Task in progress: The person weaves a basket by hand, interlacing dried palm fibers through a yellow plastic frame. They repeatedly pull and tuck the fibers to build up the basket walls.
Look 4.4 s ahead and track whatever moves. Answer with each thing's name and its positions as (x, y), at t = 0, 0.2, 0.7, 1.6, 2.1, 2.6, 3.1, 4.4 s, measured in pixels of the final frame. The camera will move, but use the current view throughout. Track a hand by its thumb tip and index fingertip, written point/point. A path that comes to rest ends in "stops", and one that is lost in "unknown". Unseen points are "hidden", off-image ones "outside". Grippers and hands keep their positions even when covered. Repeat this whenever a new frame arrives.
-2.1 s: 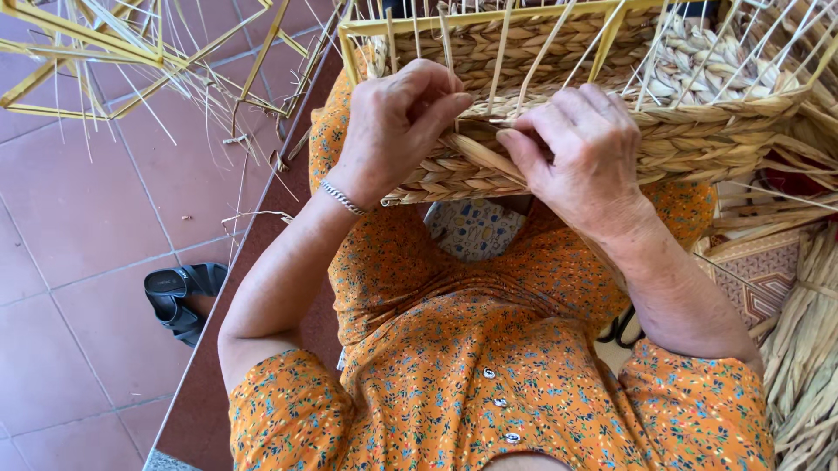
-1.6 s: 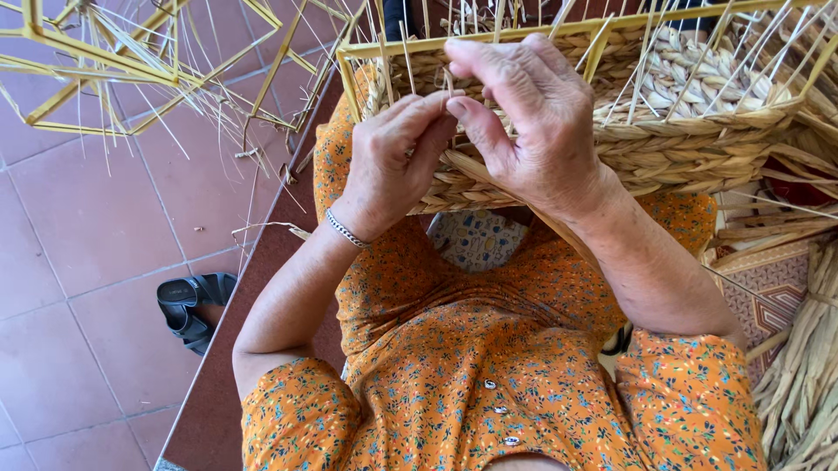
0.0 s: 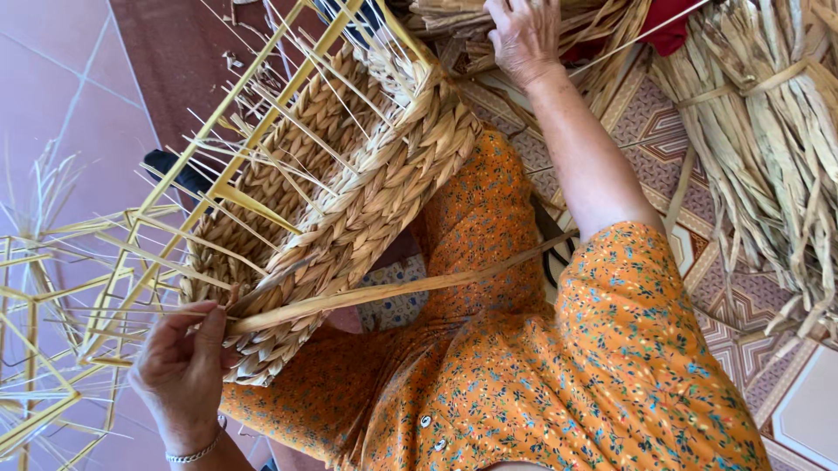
woven basket with yellow frame: (321, 203) (352, 202) (383, 198) (396, 185) (379, 182) (368, 185) (373, 182) (388, 182)
dried palm fiber strand: (406, 288) (424, 275) (444, 267) (378, 250) (379, 242) (384, 196) (367, 195) (394, 213)
dried palm fiber strand: hidden (481, 51) (479, 69) (360, 244) (363, 225) hidden hidden (384, 204)
left hand: (215, 312)/(210, 307) (261, 297)/(255, 292) (308, 285)/(303, 281) (361, 265)/(357, 260) (338, 231)/(306, 219) (336, 238)/(327, 219) (355, 232)/(336, 220) (363, 220)/(356, 194)

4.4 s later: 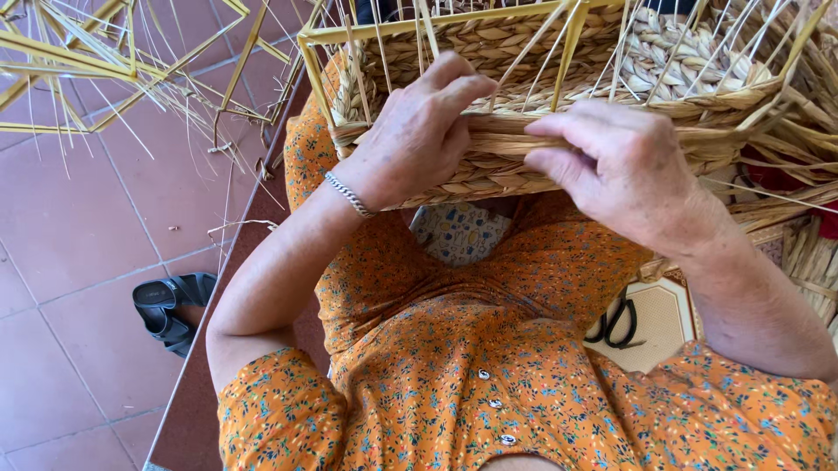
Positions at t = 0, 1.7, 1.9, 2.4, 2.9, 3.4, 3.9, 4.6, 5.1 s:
woven basket with yellow frame: (543, 98) (544, 139) (539, 140) (545, 140) (550, 138) (552, 128) (547, 119) stops
dried palm fiber strand: (511, 141) (537, 222) (532, 225) (538, 221) (563, 208) (502, 169) (516, 165) (530, 135) hidden
dried palm fiber strand: (511, 122) (592, 219) (564, 207) (541, 193) (548, 172) hidden hidden hidden hidden
dried palm fiber strand: hidden hidden hidden (688, 122) (653, 150) (637, 170) (535, 140) (541, 157) (544, 169)
left hand: (465, 119)/(492, 79) (452, 155)/(455, 147) (446, 155)/(449, 144) (454, 159)/(458, 148) (471, 161)/(475, 149) (478, 177)/(484, 168) (489, 120)/(482, 86) (515, 169)/(516, 133) (503, 158)/(510, 143)
right hand: (526, 163)/(533, 134) (678, 240)/(685, 248) (687, 215)/(691, 224) (729, 98)/(722, 112) (646, 176)/(657, 161) (504, 153)/(529, 153) (525, 174)/(549, 158) (559, 131)/(584, 127) (522, 126)/(562, 119)

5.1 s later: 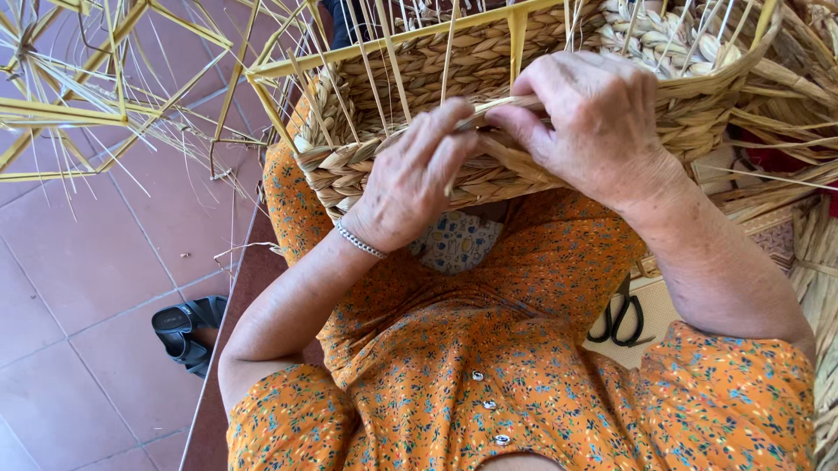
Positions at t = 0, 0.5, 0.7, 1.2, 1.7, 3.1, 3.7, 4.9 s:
dried palm fiber strand: (517, 161) (514, 157) (531, 160) (592, 97) (524, 27) (587, 34) (394, 81) (548, 79)
left hand: (468, 153)/(470, 134) (482, 89)/(457, 34) (486, 101)/(440, 28) (508, 149)/(514, 106) (505, 102)/(483, 92) (553, 85)/outside (364, 93)/(352, 79) (283, 84)/(307, 112)
right hand: (486, 113)/(531, 101) (526, 128)/(562, 120) (537, 177)/(564, 145) (678, 85)/(685, 60) (528, 91)/(526, 86) (550, 56)/(534, 51) (558, 66)/(538, 48) (590, 123)/(585, 133)

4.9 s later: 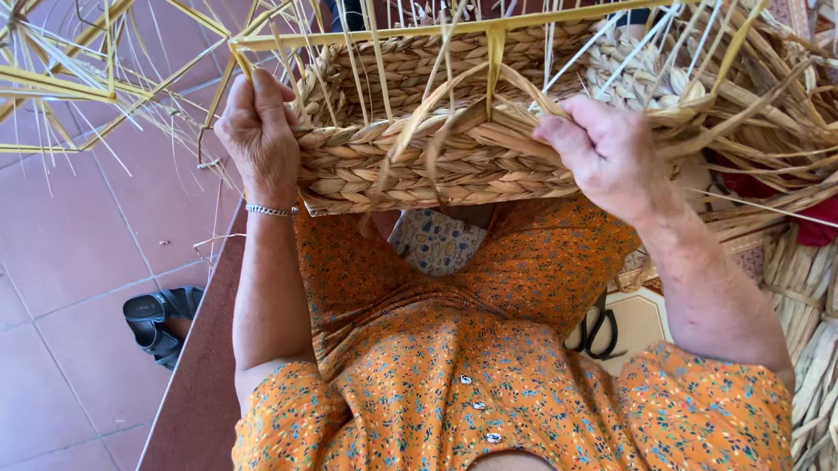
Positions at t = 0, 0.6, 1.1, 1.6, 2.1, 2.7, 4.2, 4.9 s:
woven basket with yellow frame: (491, 111) (470, 112) (461, 135) (485, 152) (472, 145) (473, 145) (481, 149) (470, 144)
dried palm fiber strand: (524, 89) (535, 130) (600, 170) (629, 185) (523, 154) (527, 169) hidden hidden
left hand: (262, 70)/(286, 99) (236, 56)/(258, 85) (250, 78)/(267, 93) (310, 129)/(294, 114) (460, 172)/(461, 144) (482, 143)/(471, 137) (475, 179)/(486, 176) (497, 136)/(493, 135)
right hand: (551, 127)/(548, 138) (601, 162)/(581, 165) (751, 209)/(728, 216) (803, 256)/(770, 250) (545, 195)/(559, 178) (544, 200)/(561, 196) (525, 157)/(556, 166) (579, 221)/(614, 210)

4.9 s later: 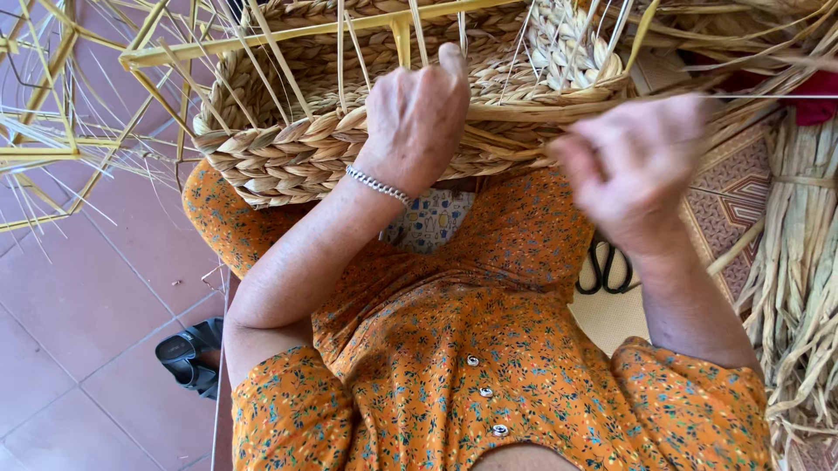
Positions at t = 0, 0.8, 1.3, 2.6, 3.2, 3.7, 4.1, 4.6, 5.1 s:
woven basket with yellow frame: (412, 98) (422, 100) (425, 102) (433, 103) (431, 104) (434, 103) (429, 103) (434, 105) (438, 105)
left hand: (440, 82)/(436, 83) (481, 161)/(473, 125) (459, 142)/(468, 125) (506, 129)/(523, 80) (518, 136)/(503, 122) (502, 126)/(499, 114) (509, 91)/(487, 32) (548, 88)/(547, 79) (549, 142)/(538, 118)
right hand: (545, 150)/(580, 127) (522, 102)/(525, 98) (492, 117)/(515, 104) (578, 102)/(607, 98) (587, 92)/(621, 105) (542, 109)/(585, 100) (546, 150)/(583, 121) (595, 145)/(608, 128) (613, 109)/(625, 108)

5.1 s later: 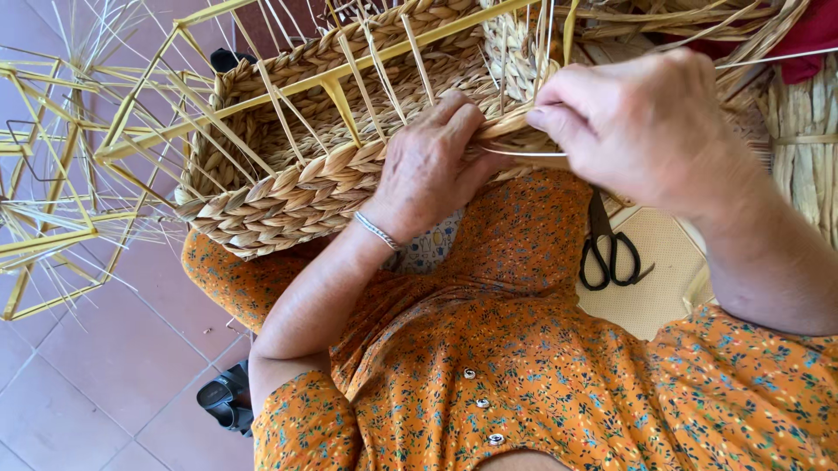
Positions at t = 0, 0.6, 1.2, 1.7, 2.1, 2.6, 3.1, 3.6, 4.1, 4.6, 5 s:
woven basket with yellow frame: (369, 133) (375, 136) (402, 115) (398, 108) (385, 126) (384, 127) (382, 126) (387, 124) (394, 127) (392, 134) (406, 130)
dried palm fiber strand: hidden hidden (596, 17) (611, 48) (629, 86) (665, 56) (600, 94) hidden hidden hidden hidden
left hand: (492, 150)/(478, 128) (466, 135)/(456, 130) (465, 123)/(462, 115) (470, 132)/(466, 121) (471, 160)/(473, 146) (479, 105)/(463, 72) (493, 109)/(507, 74) (535, 135)/(512, 114) (507, 137)/(508, 122) (505, 86)/(495, 61) (511, 93)/(490, 39)
right hand: (537, 110)/(552, 106) (503, 117)/(539, 104) (613, 21)/(615, 24) unknown

